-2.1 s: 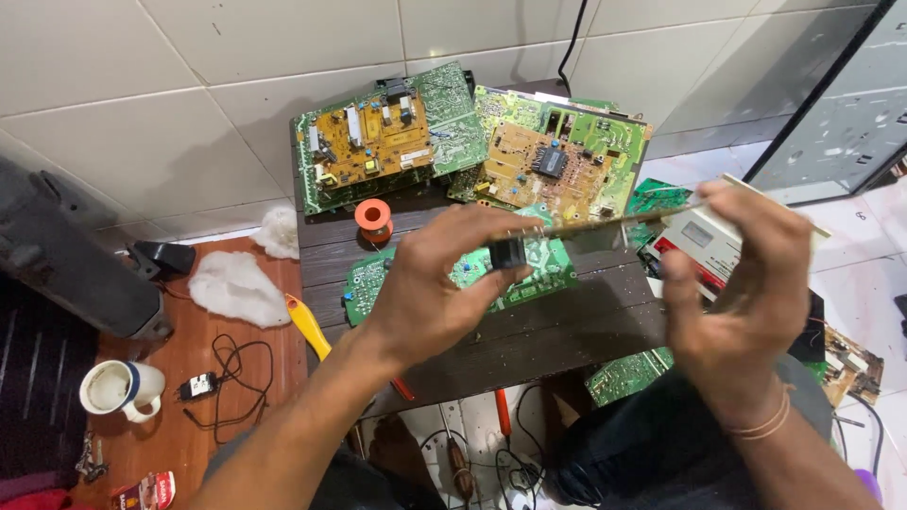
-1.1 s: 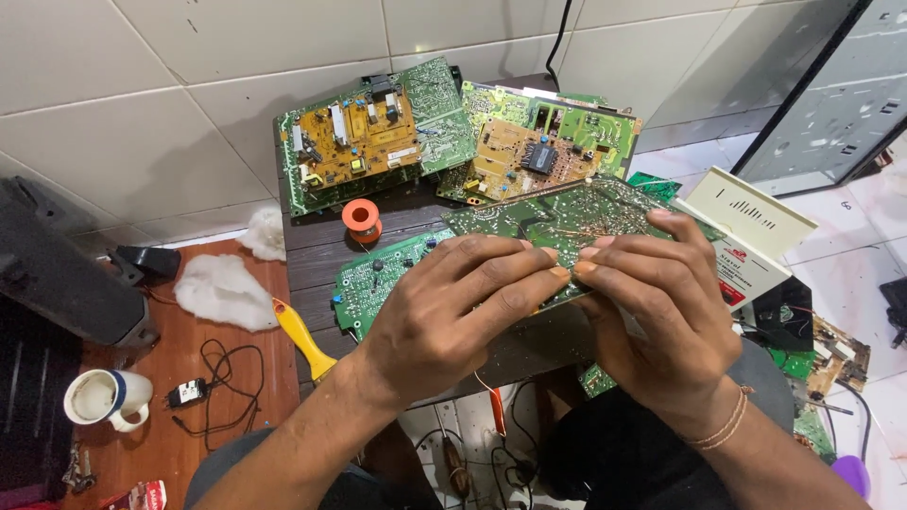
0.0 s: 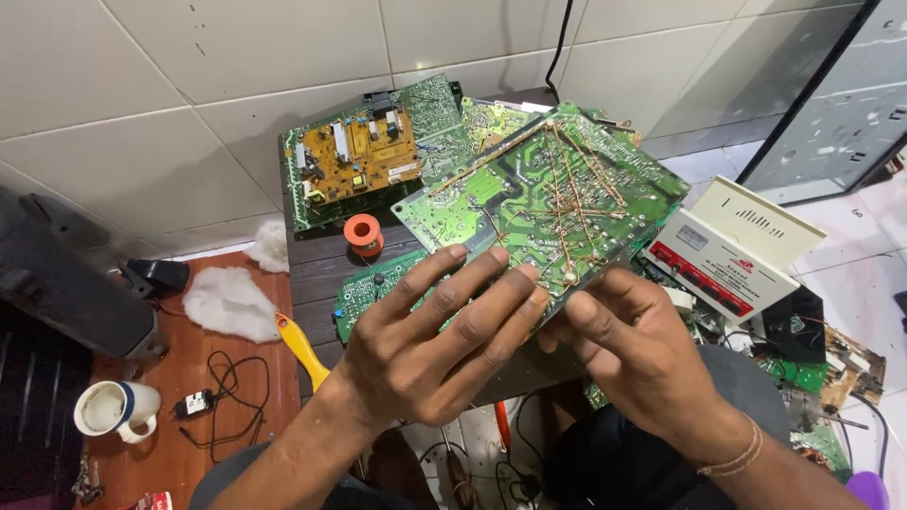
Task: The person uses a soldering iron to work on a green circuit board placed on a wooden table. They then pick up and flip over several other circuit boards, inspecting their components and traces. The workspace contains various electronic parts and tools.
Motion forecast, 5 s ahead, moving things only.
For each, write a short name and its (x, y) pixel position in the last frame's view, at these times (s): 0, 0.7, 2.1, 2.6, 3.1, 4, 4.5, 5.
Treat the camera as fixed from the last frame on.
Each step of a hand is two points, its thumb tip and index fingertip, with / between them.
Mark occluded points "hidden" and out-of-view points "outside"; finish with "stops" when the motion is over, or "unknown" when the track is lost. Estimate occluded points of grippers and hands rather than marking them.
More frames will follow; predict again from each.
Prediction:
green and brown circuit board with copper wires: (543, 210) (590, 165) (554, 192) (570, 196) (558, 198) (556, 199) (557, 200) (441, 164)
left hand: (514, 333)/(546, 293) (524, 293)/(545, 274) (465, 238)/(438, 269) (476, 243)/(470, 248) (467, 236)/(460, 247) (466, 235)/(449, 254) (476, 238)/(461, 242) (389, 193)/(380, 186)
right hand: (577, 306)/(575, 319) (568, 290)/(580, 310) (591, 258)/(603, 269) (586, 262)/(625, 290) (578, 264)/(644, 299) (573, 285)/(641, 301) (582, 268)/(641, 287) (595, 261)/(573, 233)

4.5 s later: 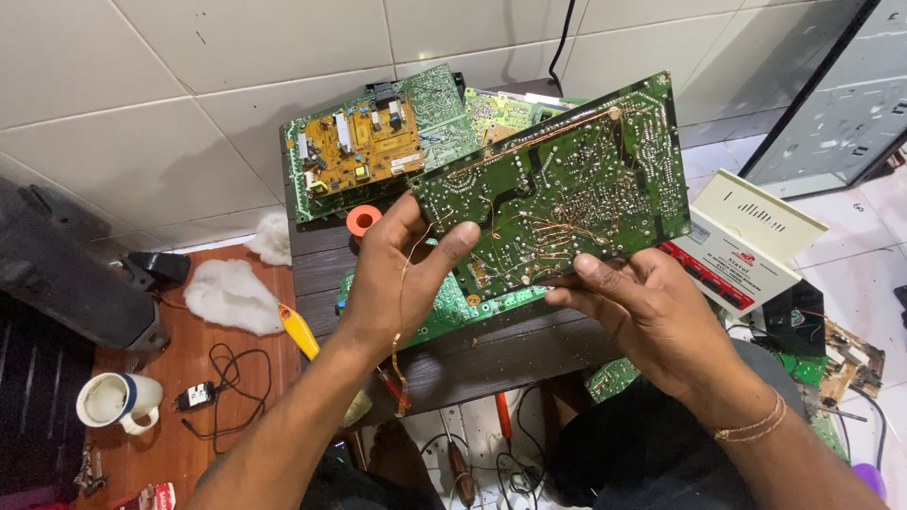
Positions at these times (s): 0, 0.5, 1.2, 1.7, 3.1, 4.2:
green and brown circuit board with copper wires: (556, 191) (439, 153) (427, 169) (407, 177) (417, 197) (411, 197)
left hand: (474, 228)/(458, 233) (385, 183)/(376, 176) (373, 181)/(371, 171) (356, 180)/(325, 202) (366, 201)/(334, 183) (318, 216)/(312, 207)
right hand: (581, 259)/(640, 278) (594, 252)/(572, 225) (602, 244)/(591, 218) (603, 248)/(592, 222) (585, 272)/(580, 239) (628, 260)/(617, 255)

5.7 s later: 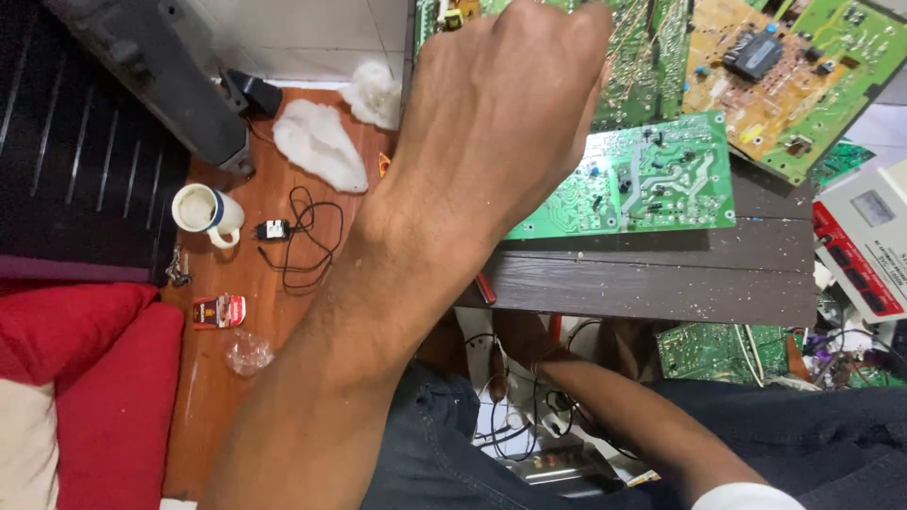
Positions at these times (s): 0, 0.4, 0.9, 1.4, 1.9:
left hand: (587, 49)/(559, 75) (577, 66)/(545, 97) (625, 64)/(579, 76) (602, 35)/(570, 52) (552, 40)/(545, 43)
right hand: (499, 321)/(492, 322) (507, 335)/(504, 339) (588, 326)/(584, 322) (592, 350)/(593, 338) (628, 381)/(625, 380)

